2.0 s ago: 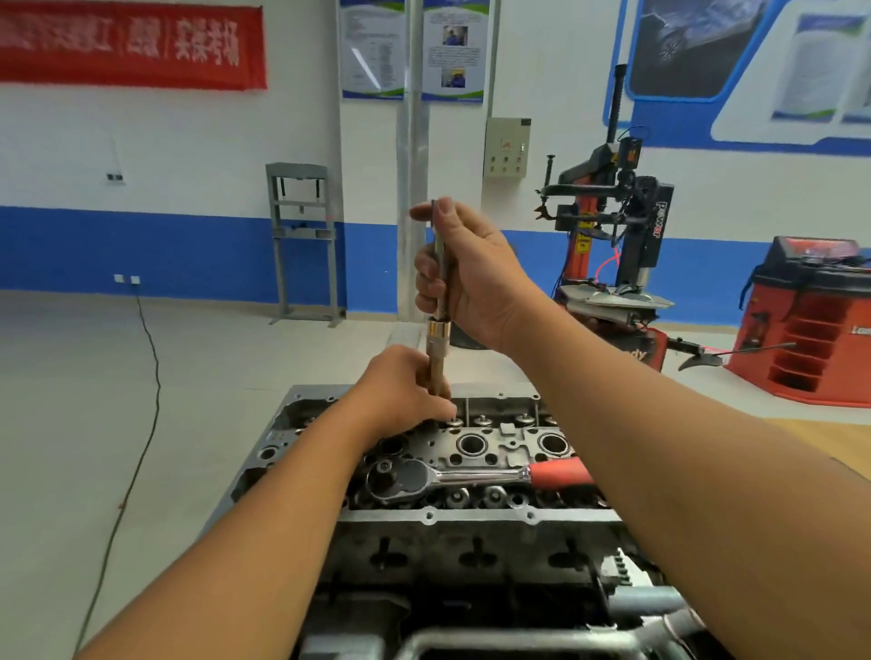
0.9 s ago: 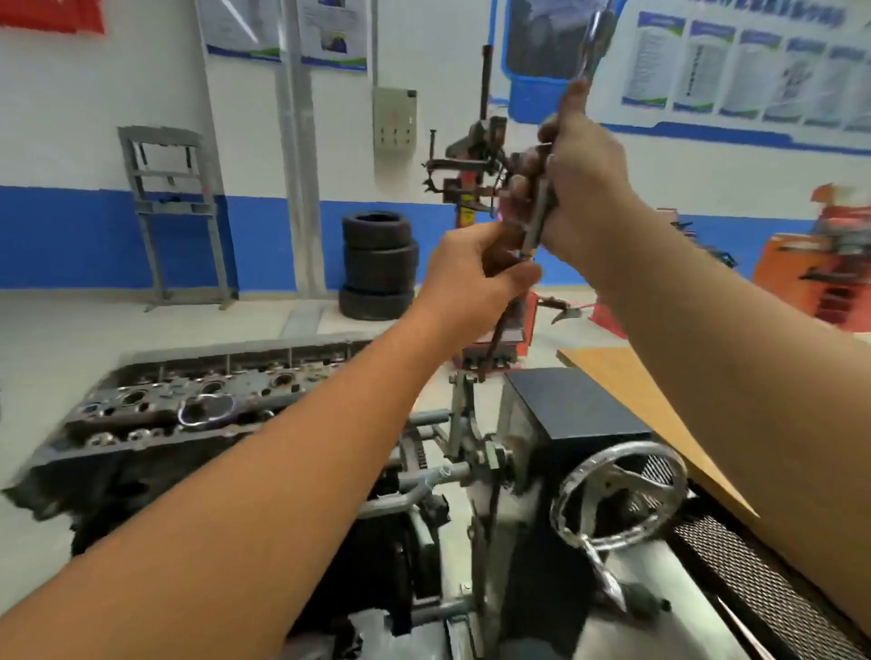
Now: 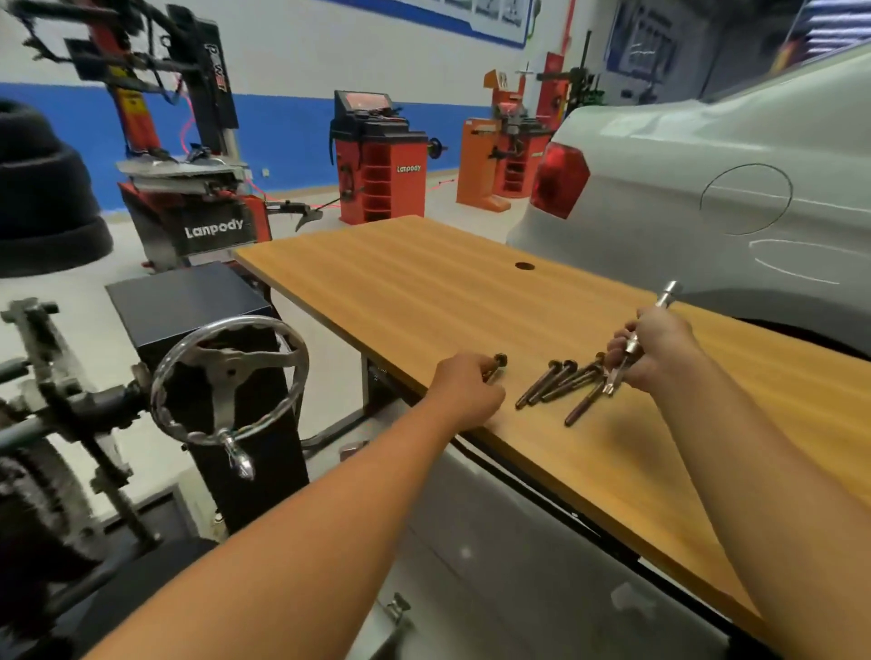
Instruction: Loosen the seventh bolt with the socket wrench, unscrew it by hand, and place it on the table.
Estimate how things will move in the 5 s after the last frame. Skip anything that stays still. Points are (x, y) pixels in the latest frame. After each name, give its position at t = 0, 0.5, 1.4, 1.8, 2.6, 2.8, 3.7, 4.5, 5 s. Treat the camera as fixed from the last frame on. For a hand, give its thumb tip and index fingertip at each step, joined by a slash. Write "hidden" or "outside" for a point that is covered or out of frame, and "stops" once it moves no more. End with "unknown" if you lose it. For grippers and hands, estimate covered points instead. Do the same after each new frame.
chrome socket extension bar with bit: (637, 339) (624, 398) outside hidden hidden hidden hidden hidden hidden
long dark cylinder head bolt: (491, 373) (543, 392) hidden hidden hidden hidden hidden hidden hidden
left hand: (503, 388)/(494, 358) (565, 428)/(550, 380) outside/(47, 403) unknown
right hand: (638, 321)/(628, 323) (617, 370)/(609, 378) outside outside outside unknown

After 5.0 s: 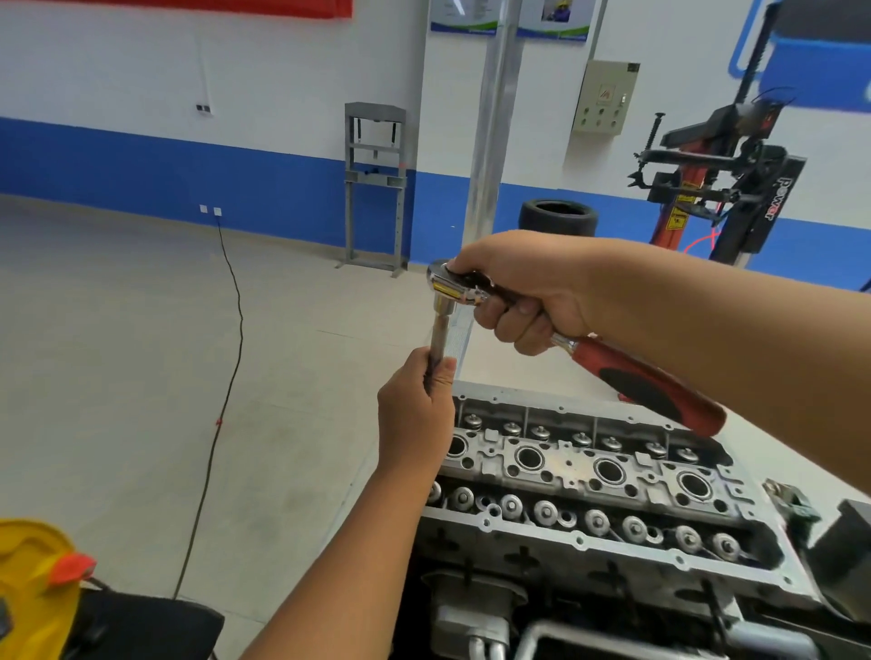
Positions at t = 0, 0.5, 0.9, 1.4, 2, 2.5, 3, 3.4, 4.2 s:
chrome socket extension bar with bit: (435, 361) (430, 355) (433, 332) hidden hidden (441, 341) (429, 351) (423, 335) (453, 322)
red-handled ratchet wrench: (569, 344) (523, 297) (520, 279) (520, 281) (519, 282) (541, 272) (493, 248) (525, 265) (584, 301)
left hand: (446, 355)/(446, 362) (442, 346)/(453, 352) (436, 241)/(455, 303) (433, 241)/(466, 294) (441, 242)/(471, 275) (451, 270)/(475, 303) (438, 279)/(442, 330) (405, 274)/(432, 322) (435, 284)/(458, 325)
right hand: (454, 270)/(468, 300) (395, 292)/(464, 287) (454, 296)/(467, 288) (458, 288)/(470, 290) (439, 301)/(459, 284) (430, 301)/(455, 268) (439, 251)/(454, 238) (455, 279)/(470, 272) (468, 279)/(444, 241)

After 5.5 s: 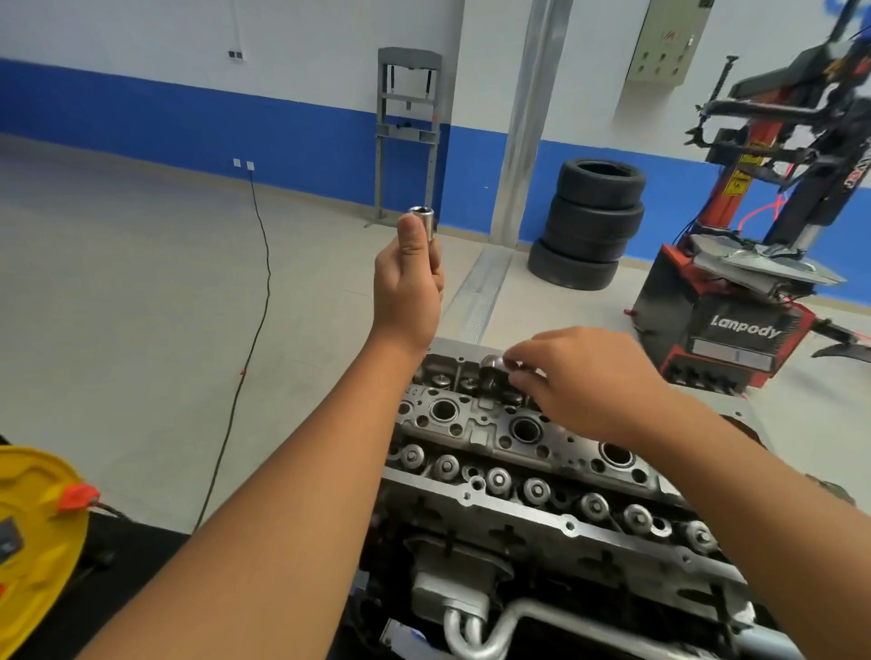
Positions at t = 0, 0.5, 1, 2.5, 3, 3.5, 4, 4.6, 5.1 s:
chrome socket extension bar with bit: (419, 272) (422, 288) (417, 291) (419, 293) (419, 293) (420, 293) (417, 291) stops
red-handled ratchet wrench: (606, 401) (649, 473) stops
left hand: (402, 215)/(437, 263) (414, 261)/(441, 281) (423, 302)/(426, 291) (421, 322)/(416, 321) (423, 319)/(414, 319) (427, 321)/(417, 320) (418, 319)/(413, 315) (419, 319)/(426, 315) (412, 318)/(422, 318)
right hand: (510, 369)/(508, 364) (444, 224)/(434, 240) (420, 221)/(406, 254) (404, 250)/(396, 269) (401, 254)/(400, 266) (404, 250)/(399, 267) (409, 243)/(402, 263) (406, 248)/(394, 272) (404, 246)/(386, 273)

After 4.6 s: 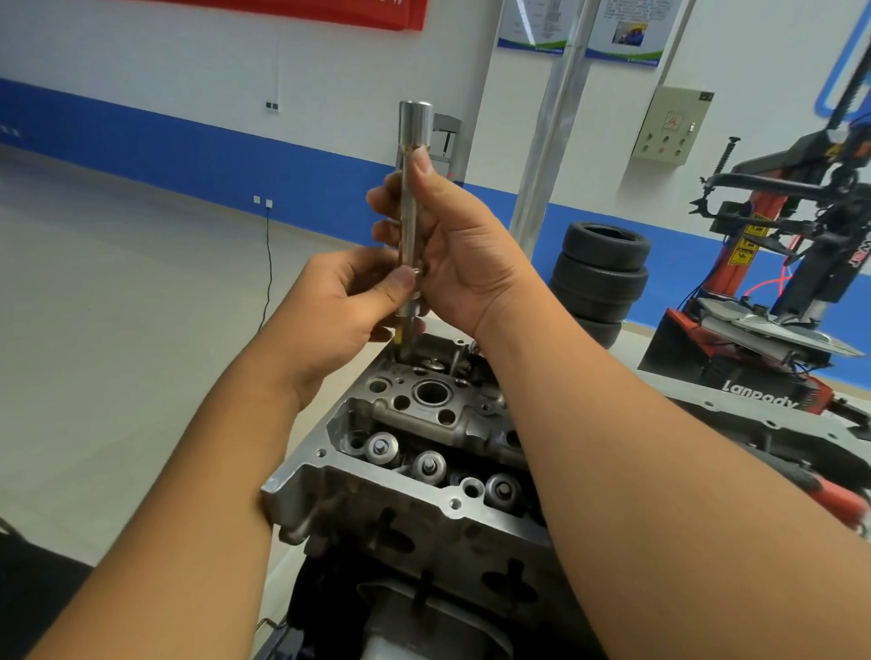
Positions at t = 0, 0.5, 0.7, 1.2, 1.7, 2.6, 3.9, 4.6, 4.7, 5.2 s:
left hand: (412, 273)/(421, 272) (403, 272)/(416, 275) (413, 284)/(408, 274) (413, 283)/(406, 268) (429, 286)/(414, 269) (417, 275)/(407, 274) (418, 284)/(412, 267) (402, 282)/(421, 259) (407, 289)/(413, 262) (423, 297)/(412, 273)

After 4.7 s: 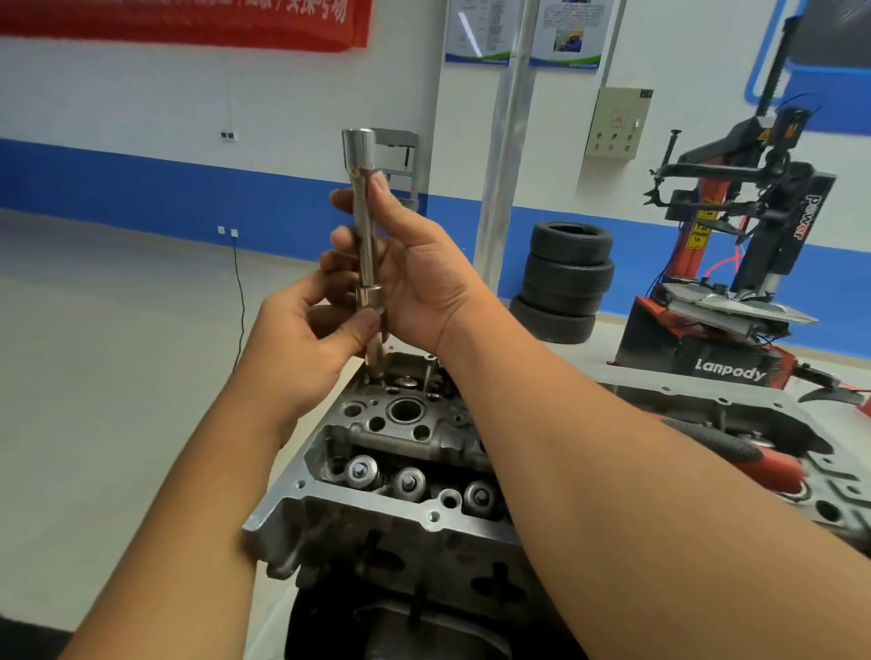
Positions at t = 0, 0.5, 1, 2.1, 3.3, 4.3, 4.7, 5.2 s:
left hand: (372, 312)/(374, 286) (388, 318)/(374, 296) (398, 320)/(377, 295) (376, 308)/(383, 290) (397, 318)/(377, 293) (367, 305)/(376, 295) (369, 307)/(372, 296) (366, 313)/(374, 296)
right hand: (358, 186)/(332, 217) (359, 188)/(349, 223) (370, 171)/(364, 210) (372, 187)/(357, 208) (350, 199)/(352, 221) (357, 183)/(341, 220) (349, 188)/(329, 221) (350, 187)/(326, 225)

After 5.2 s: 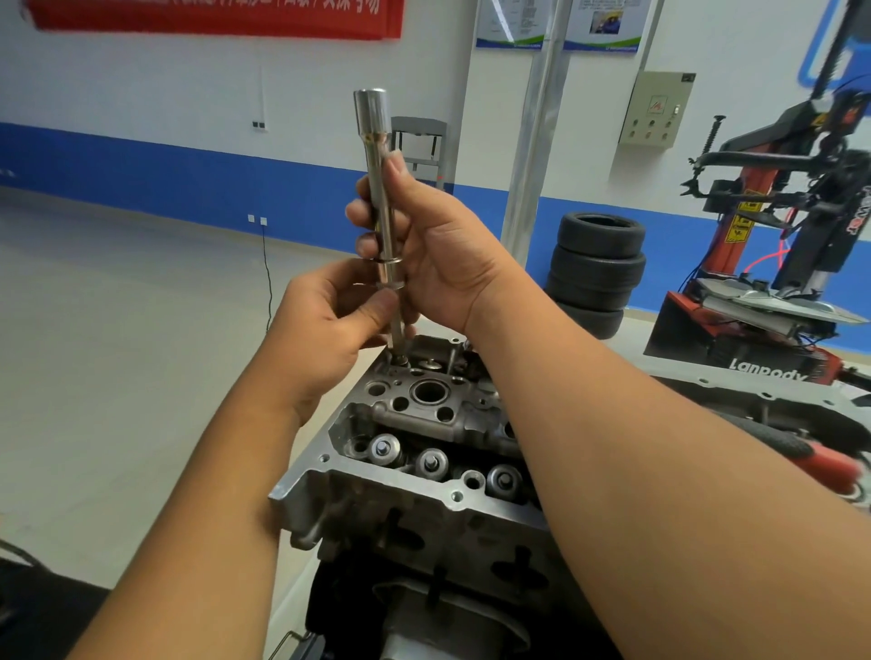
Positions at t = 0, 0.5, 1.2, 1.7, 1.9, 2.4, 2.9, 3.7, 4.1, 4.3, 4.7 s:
left hand: (393, 294)/(401, 278) (407, 306)/(400, 283) (401, 319)/(405, 283) (411, 321)/(403, 288) (402, 321)/(406, 288) (405, 322)/(407, 288) (413, 321)/(402, 291) (391, 284)/(401, 276) (388, 280)/(406, 276) (418, 292)/(410, 281) (415, 287)/(410, 280)
right hand: (380, 164)/(356, 203) (384, 162)/(359, 202) (377, 176)/(368, 210) (372, 181)/(369, 206) (373, 181)/(371, 207) (373, 181)/(375, 204) (375, 180)/(375, 203) (382, 170)/(355, 205) (382, 169)/(366, 208) (373, 174)/(369, 209) (379, 170)/(374, 207)

